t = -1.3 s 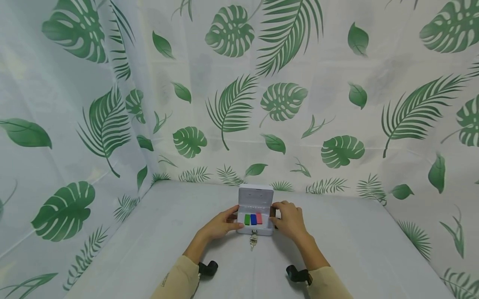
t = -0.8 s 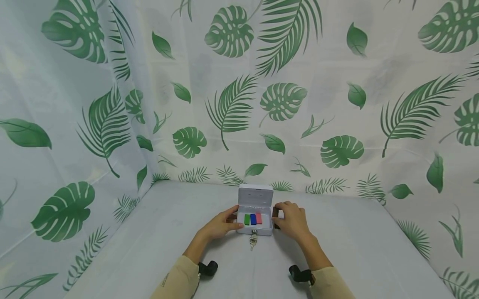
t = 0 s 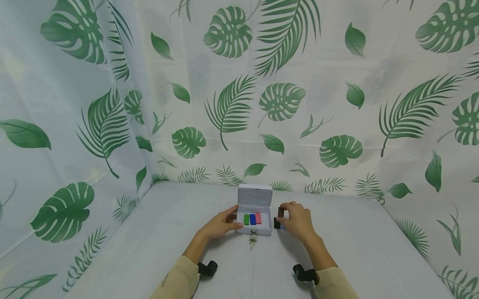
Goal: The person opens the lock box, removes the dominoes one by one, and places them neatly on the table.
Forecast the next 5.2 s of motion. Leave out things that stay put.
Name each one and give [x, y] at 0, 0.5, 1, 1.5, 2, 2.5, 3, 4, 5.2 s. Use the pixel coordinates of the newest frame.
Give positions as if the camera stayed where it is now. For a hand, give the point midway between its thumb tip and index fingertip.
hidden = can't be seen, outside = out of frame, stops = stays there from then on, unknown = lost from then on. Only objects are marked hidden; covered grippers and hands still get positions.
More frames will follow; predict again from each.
brown domino: [281, 213] [285, 215] [287, 217] [288, 220] stops
right hand: [287, 212] [291, 214] [293, 217] [293, 221] stops

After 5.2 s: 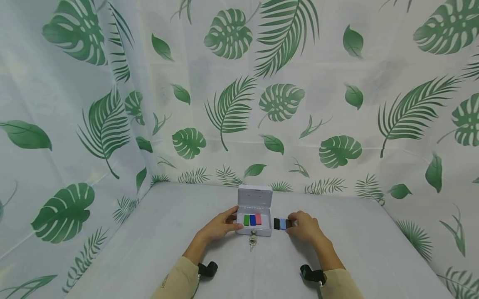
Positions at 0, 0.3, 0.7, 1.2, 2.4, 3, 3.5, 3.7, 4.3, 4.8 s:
right hand: [295, 225] [295, 224] [294, 221] [291, 214] [280, 213] [274, 215] [271, 215] [270, 216] [267, 216] [265, 216]

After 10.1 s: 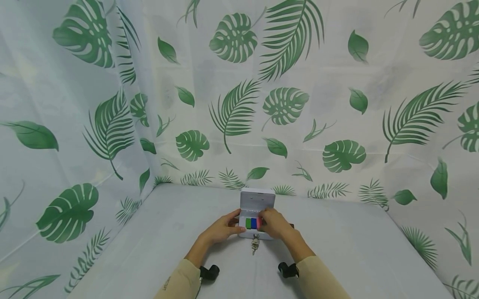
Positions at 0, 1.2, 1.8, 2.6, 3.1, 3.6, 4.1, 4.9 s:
pink domino: [259, 223] [263, 217] [265, 218] [271, 217] [275, 217] [277, 218] [281, 219] [289, 222]
right hand: [266, 223] [271, 217] [274, 219] [279, 218] [282, 218] [285, 219] [289, 219] [296, 222]

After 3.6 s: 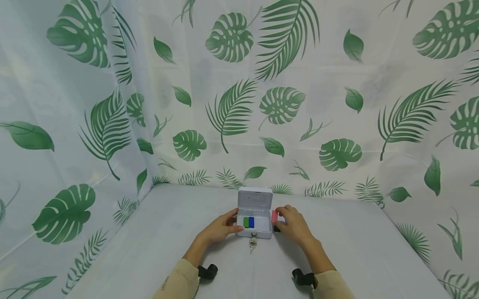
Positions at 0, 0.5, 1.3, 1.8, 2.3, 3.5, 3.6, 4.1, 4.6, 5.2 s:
pink domino: [275, 217] [279, 218] [287, 220] [291, 223] [294, 225] stops
right hand: [283, 217] [287, 217] [294, 221] [298, 223] [301, 225] stops

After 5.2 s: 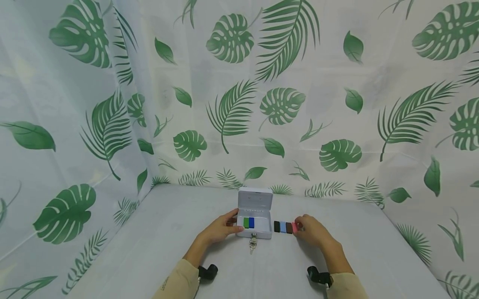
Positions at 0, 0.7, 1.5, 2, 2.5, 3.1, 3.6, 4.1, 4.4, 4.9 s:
right hand: [303, 228] [303, 229] [302, 228] [302, 227] [296, 220] [290, 216] [287, 213] [279, 212] [274, 213] [267, 216]

